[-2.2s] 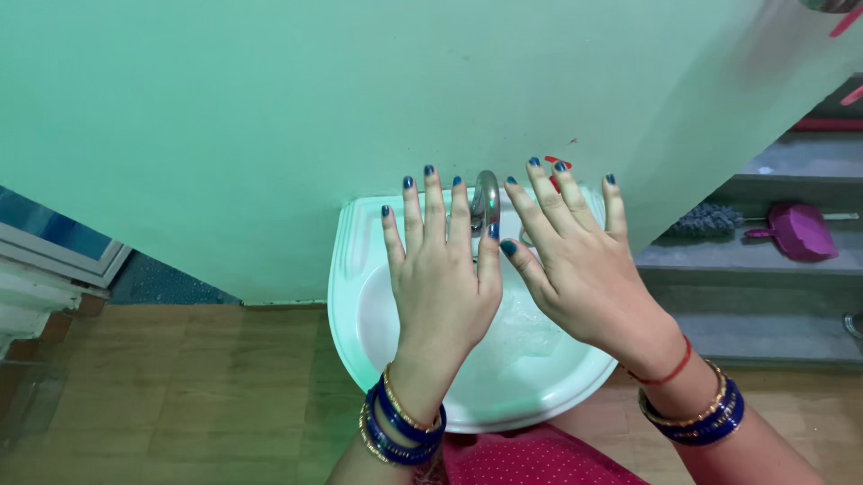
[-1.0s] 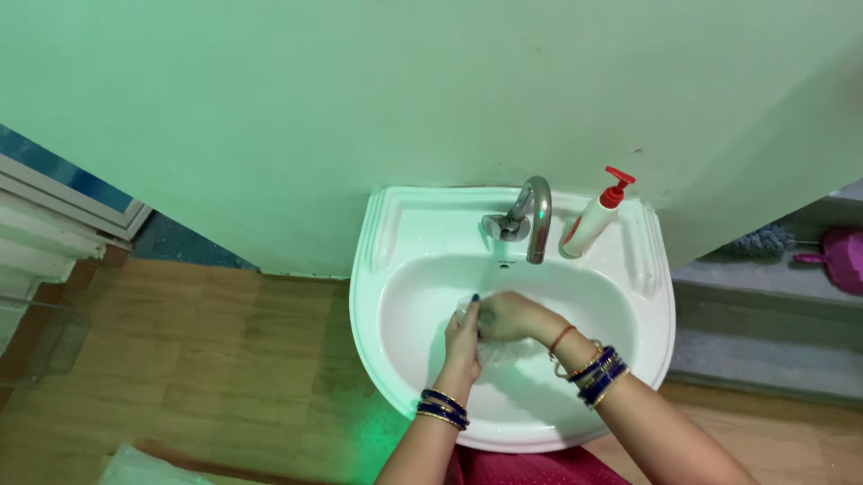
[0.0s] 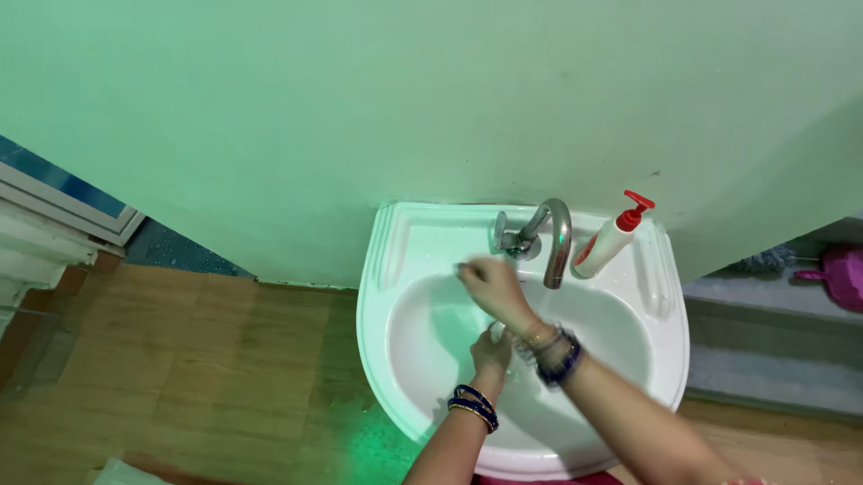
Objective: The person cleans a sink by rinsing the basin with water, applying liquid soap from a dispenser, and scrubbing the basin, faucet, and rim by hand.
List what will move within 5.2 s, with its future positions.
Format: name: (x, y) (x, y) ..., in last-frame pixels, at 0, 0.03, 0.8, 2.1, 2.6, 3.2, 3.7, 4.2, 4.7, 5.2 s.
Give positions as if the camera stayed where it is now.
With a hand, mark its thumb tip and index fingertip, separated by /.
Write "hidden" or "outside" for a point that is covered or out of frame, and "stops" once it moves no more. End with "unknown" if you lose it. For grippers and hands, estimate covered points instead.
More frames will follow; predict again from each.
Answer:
left hand: (509, 323)/(499, 330) (508, 324)/(498, 331) (491, 296)/(512, 296) (566, 295)/(550, 264) (485, 294)/(512, 281) (477, 294)/(502, 288) (469, 258)/(473, 263) (408, 263)/(393, 224) (418, 330)/(385, 303) (384, 338)/(344, 317)
right hand: (466, 272)/(466, 279) (481, 277)/(479, 286) (550, 290)/(530, 287) (563, 198)/(549, 230) (543, 289)/(527, 279) (541, 279)/(522, 280) (485, 252)/(475, 255) (415, 267)/(417, 242) (385, 253)/(389, 228) (368, 292)/(372, 280)

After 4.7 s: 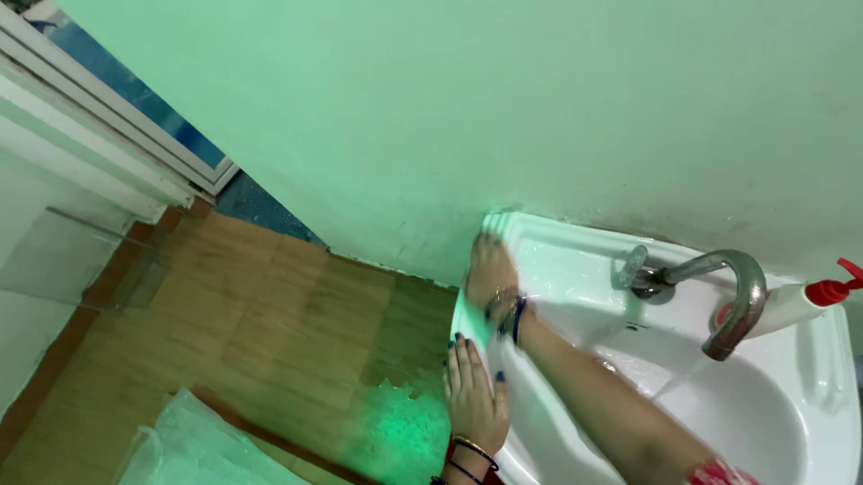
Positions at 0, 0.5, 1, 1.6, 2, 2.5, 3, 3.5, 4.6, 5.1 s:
crumpled clear plastic wrapper: (598, 434) (598, 434) (598, 434) (598, 434) (598, 434) (598, 434) (598, 434) (598, 434) outside (629, 466)
left hand: (500, 380)/(467, 339) (470, 395)/(421, 350) (522, 483)/(497, 469) outside outside/(475, 431) outside outside (652, 429)/(651, 432) (587, 423)/(588, 448) (537, 419)/(519, 388)
right hand: (468, 273)/(477, 245) (447, 318)/(451, 303) outside/(491, 482) outside outside/(512, 483) outside outside/(809, 458) (722, 404)/(728, 388) outside/(574, 458) outside/(603, 454)

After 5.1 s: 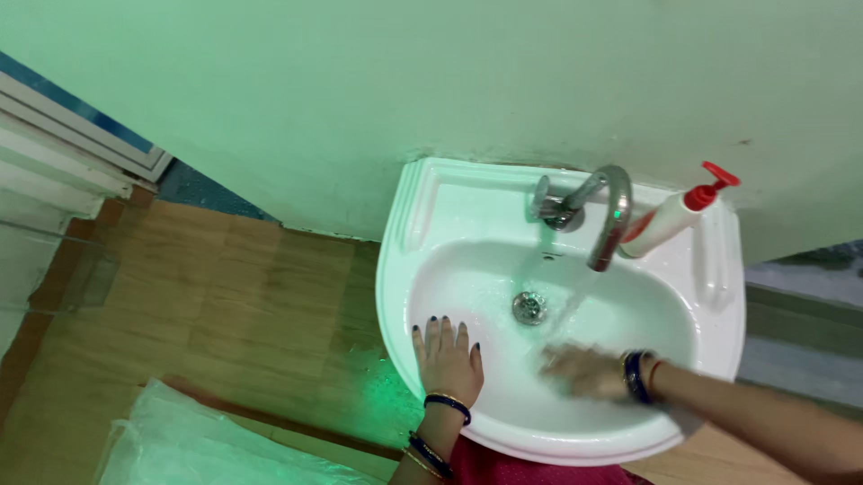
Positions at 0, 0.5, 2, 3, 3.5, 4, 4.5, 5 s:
crumpled clear plastic wrapper: (561, 375) hidden (431, 291) (522, 291) (562, 291) (585, 314) (613, 342) (704, 262)
left hand: (476, 347)/(459, 323) (461, 351)/(413, 322) (462, 378)/(413, 333) (466, 373)/(415, 328) (463, 365)/(417, 325) (468, 352)/(422, 313) (515, 354)/(494, 333) (572, 291)/(573, 294)
right hand: (571, 398)/(545, 371) (414, 299)/(400, 278) (432, 288)/(421, 265) (436, 362)/(422, 325) (584, 306)/(560, 282) (458, 398)/(445, 377) (629, 362)/(615, 338) (681, 297)/(687, 261)

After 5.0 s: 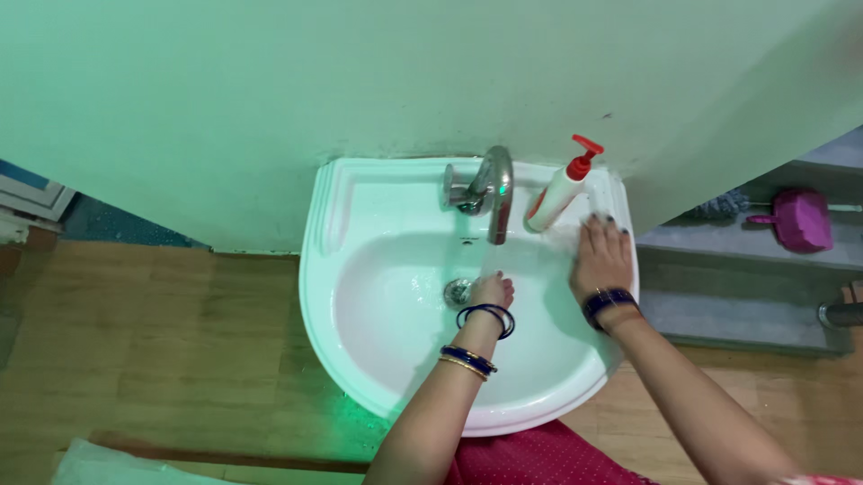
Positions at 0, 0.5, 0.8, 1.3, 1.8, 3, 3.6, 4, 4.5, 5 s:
white soap bottle with red pump: (558, 194) (558, 166) (576, 212) (542, 298) (494, 315) (385, 188) stops
crumpled clear plastic wrapper: (596, 220) (585, 214) (557, 205) (511, 190) (531, 188) (546, 196) (479, 227) (547, 200) (557, 201) (551, 197)
left hand: (503, 266)/(505, 270) (566, 190)/(525, 162) (575, 222)/(556, 198) (553, 309)/(528, 279) (510, 322)/(480, 304) (420, 207)/(353, 202) (463, 284)/(473, 286) (460, 297)/(471, 300) (469, 311)/(478, 315) (468, 316)/(479, 324)
right hand: (585, 253)/(586, 223) (604, 231)/(605, 199) (547, 196)/(578, 169) (521, 217)/(507, 193) (538, 191)/(538, 180) (542, 212)/(566, 193) (485, 246)/(489, 221) (562, 211)/(560, 193) (563, 220)/(580, 191) (554, 214)/(570, 190)

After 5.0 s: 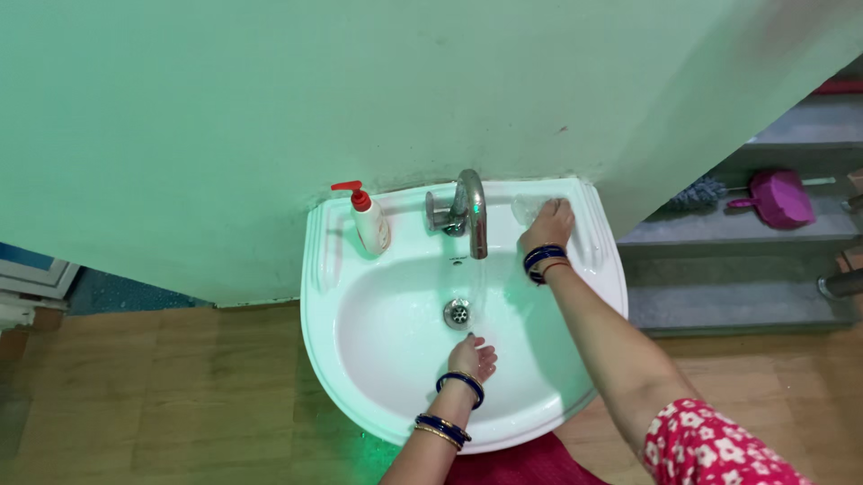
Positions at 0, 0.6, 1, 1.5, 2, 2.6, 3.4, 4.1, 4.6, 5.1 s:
crumpled clear plastic wrapper: (534, 210) (537, 223) (532, 209) (510, 207) (490, 278) (552, 331) (564, 235) (361, 334) (488, 283) (512, 299)
left hand: (471, 335)/(483, 341) (473, 325)/(484, 329) (474, 327)/(484, 328) (472, 323)/(482, 321) (468, 293)/(488, 305) (466, 320)/(483, 323) (468, 312)/(479, 313) (402, 311)/(410, 311) (399, 318)/(405, 319) (388, 317)/(386, 318)
right hand: (539, 226)/(551, 201) (552, 230)/(546, 205) (537, 224)/(532, 204) (497, 221)/(517, 201) (507, 267)/(490, 259) (569, 336)/(566, 319) (576, 259)/(581, 233) (396, 371)/(378, 361) (511, 306)/(489, 283) (371, 408)/(366, 391)

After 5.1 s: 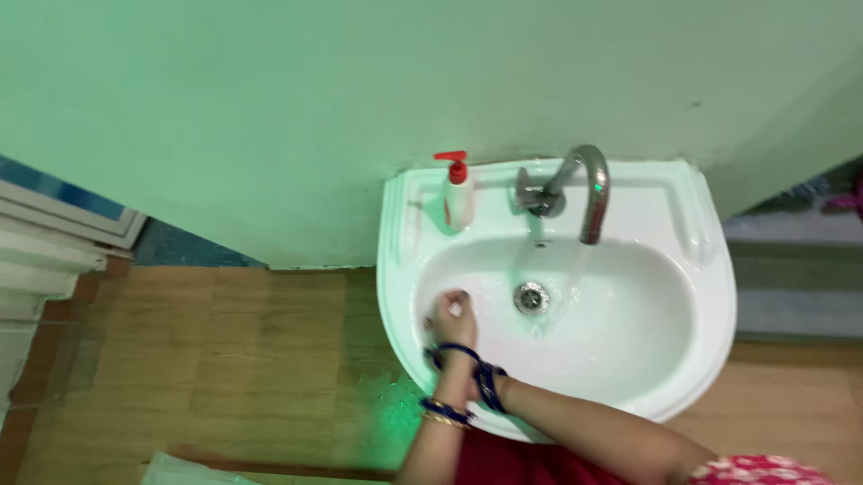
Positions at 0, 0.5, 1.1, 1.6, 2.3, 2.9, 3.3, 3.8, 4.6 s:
crumpled clear plastic wrapper: (601, 285) (638, 308) (482, 297) (584, 335) (563, 254) (575, 183) (596, 196) (689, 206) (650, 195)
left hand: (464, 296)/(461, 296) (627, 392)/(610, 375) (474, 346)/(465, 311) (569, 388)/(563, 362) (535, 240)/(541, 236) (510, 227)/(506, 214) (538, 241)/(543, 233) (547, 261)/(533, 256) (529, 178)/(526, 169)
right hand: (449, 388)/(441, 369) (652, 343)/(631, 323) (491, 324)/(476, 296) (569, 367)/(573, 328) (573, 270)/(574, 242) (579, 148)/(578, 154) (615, 183)/(619, 162) (673, 216)/(708, 195) (617, 199)/(646, 179)

